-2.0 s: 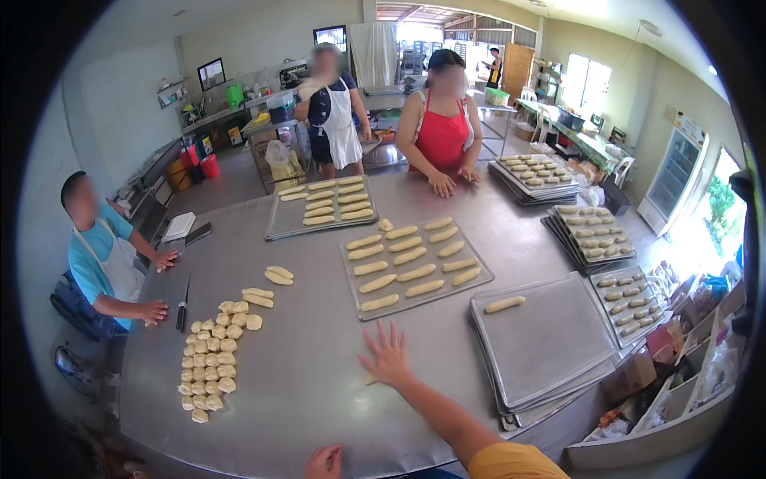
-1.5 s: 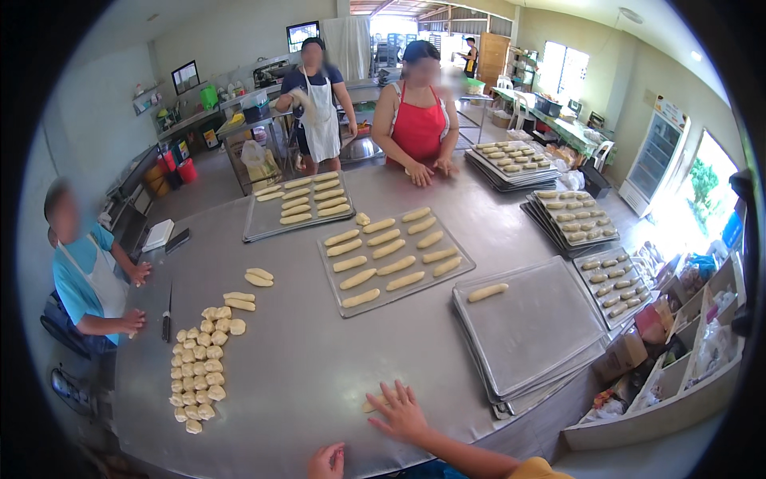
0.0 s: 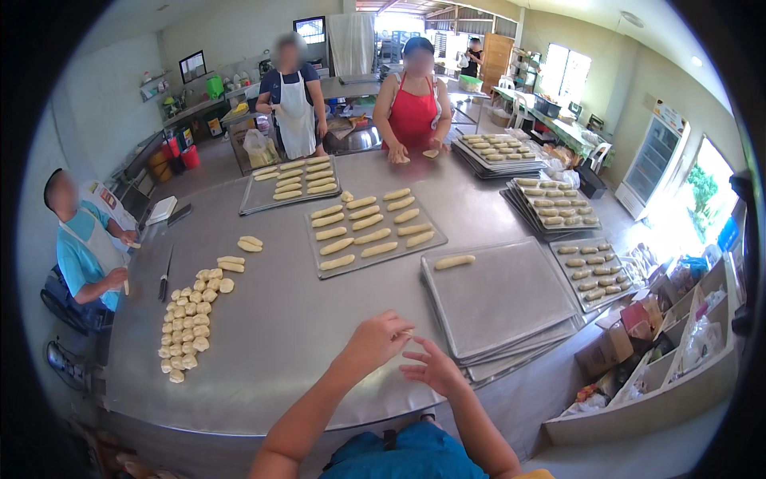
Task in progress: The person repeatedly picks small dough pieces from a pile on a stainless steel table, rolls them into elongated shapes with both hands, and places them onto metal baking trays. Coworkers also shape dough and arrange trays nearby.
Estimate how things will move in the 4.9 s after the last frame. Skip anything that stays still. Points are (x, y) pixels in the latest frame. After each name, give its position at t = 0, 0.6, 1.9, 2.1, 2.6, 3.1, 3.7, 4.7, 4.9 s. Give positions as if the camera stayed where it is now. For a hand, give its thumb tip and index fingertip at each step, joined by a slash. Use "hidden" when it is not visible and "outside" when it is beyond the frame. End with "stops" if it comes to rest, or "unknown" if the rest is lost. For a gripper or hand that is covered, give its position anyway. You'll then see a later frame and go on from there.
rolled dough log: (399, 328) (463, 276) (463, 285) stops
left hand: (406, 336)/(411, 325) (446, 283)/(447, 275) (439, 303)/(436, 284) (411, 317)/(406, 302) (386, 332)/(384, 320) (395, 337)/(395, 325) (354, 365)/(350, 354) (252, 408)/(244, 397) (264, 413)/(245, 402)
right hand: (424, 344)/(412, 341) (479, 276)/(476, 267) (487, 283)/(483, 273) (487, 286)/(483, 275) (480, 292)/(477, 282) (488, 295)/(485, 285) (421, 303)/(414, 294) (306, 386)/(299, 365) (303, 392)/(301, 365)

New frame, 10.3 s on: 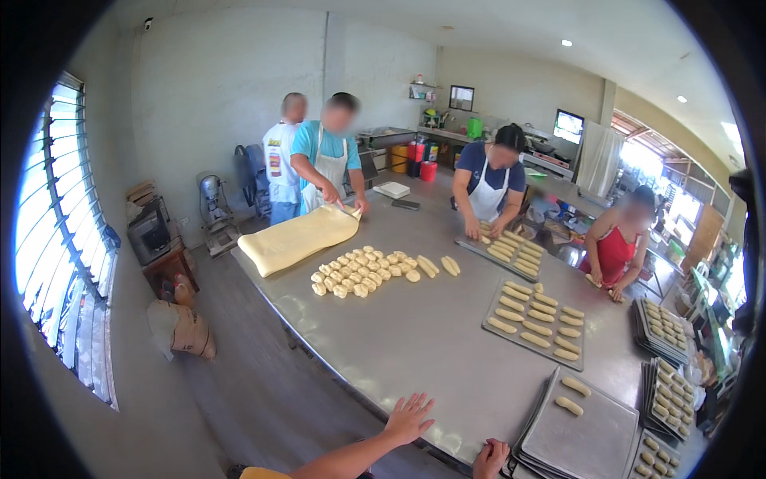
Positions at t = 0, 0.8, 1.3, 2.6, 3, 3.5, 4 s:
left hand: (432, 421)/(432, 399) (418, 429)/(427, 411) (415, 421)/(427, 405) (298, 467)/(299, 464) (287, 475)/(289, 474) (336, 390)/(340, 381) (348, 316)/(346, 301)
right hand: (487, 448)/(487, 445) (472, 455)/(474, 449) (477, 445)/(479, 440) (474, 468)/(488, 460) outside (376, 411)/(372, 406) (365, 321)/(368, 316)

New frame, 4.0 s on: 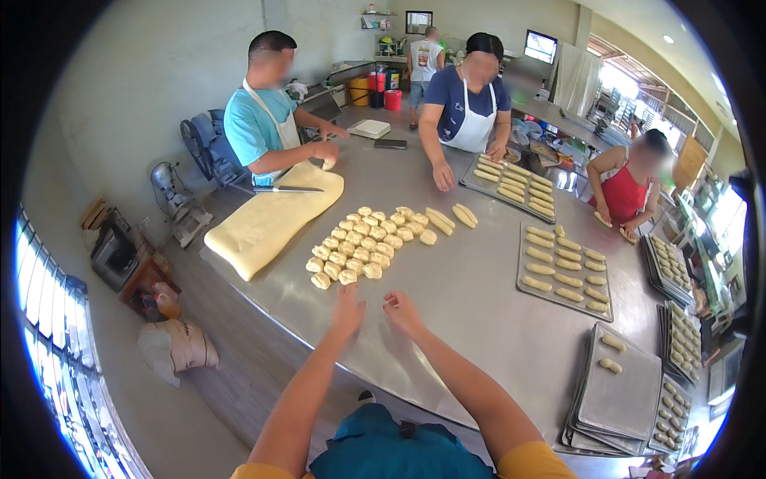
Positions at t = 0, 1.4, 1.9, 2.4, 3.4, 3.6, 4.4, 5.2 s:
pale dough piece: (348, 277) (390, 366) (464, 361) (479, 343) (478, 343) (479, 340) (479, 340) (478, 348)
pale dough piece: (372, 271) (452, 415) (529, 410) (510, 357) (504, 359) (508, 359) (508, 359) (497, 362)
left hand: (363, 304)/(357, 286) (393, 374)/(391, 368) (455, 347)/(457, 345) (482, 329)/(480, 330) (499, 323)/(500, 304) (512, 296)/(511, 273) (530, 278)/(522, 249) (505, 317)/(508, 295)
right hand: (385, 307)/(386, 298) (449, 421)/(454, 412) (527, 412)/(533, 406) (517, 359)/(516, 360) (505, 322)/(510, 319) (524, 308)/(530, 304) (554, 290)/(571, 278) (507, 327)/(515, 323)

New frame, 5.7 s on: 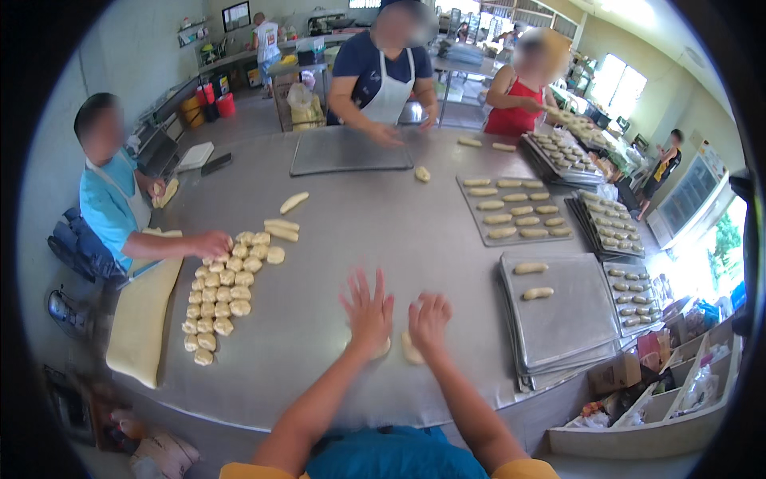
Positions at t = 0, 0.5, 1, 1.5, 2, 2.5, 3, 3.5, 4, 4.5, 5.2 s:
pale dough piece: (378, 347) (380, 349) (376, 340) (376, 339) (378, 346) (373, 333) (368, 319) (364, 306) (365, 356) (350, 310) (351, 335)
pale dough piece: (412, 348) (412, 352) (417, 342) (415, 343) (416, 350) (414, 334) (412, 318) (410, 303) (422, 349) (416, 303) (413, 331)
left hand: (393, 307)/(380, 280) (395, 307)/(383, 280) (387, 305)/(384, 290) (372, 328)/(378, 324) (385, 325)/(379, 320) (393, 336)/(388, 314) (386, 339)/(379, 318) (375, 275)/(368, 258) (379, 375)/(377, 353) (368, 289)/(353, 267) (369, 347)/(358, 322)
right hand: (410, 314)/(418, 303) (402, 307)/(409, 295) (403, 308)/(404, 297) (414, 330)/(404, 324) (410, 317)/(404, 308) (397, 336)/(400, 321) (391, 343)/(400, 320) (385, 278)/(392, 257) (401, 373)/(403, 348) (388, 288)/(399, 263) (385, 348)/(397, 317)

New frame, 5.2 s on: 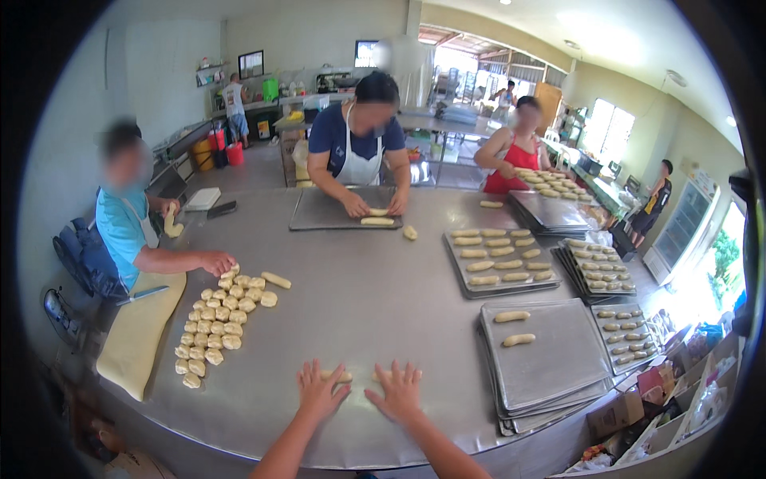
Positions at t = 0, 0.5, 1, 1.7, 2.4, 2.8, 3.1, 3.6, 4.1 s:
pale dough piece: (333, 376) (325, 391) (327, 384) (323, 386) (319, 389) (321, 395) stops
pale dough piece: (393, 376) (398, 393) (397, 380) (398, 349) (399, 379) (402, 390) (402, 392) (394, 352) (401, 389)
left hand: (350, 390)/(341, 366) (348, 409)/(338, 390) (363, 391)/(354, 370) unknown
right hand: (366, 391)/(379, 364) (378, 418)/(386, 392) (366, 393)/(374, 370) (379, 322)/(392, 306) (374, 397)/(380, 373) (398, 421)/(397, 403) (399, 414)/(404, 392) (392, 329)/(406, 312) (400, 419)/(403, 398)

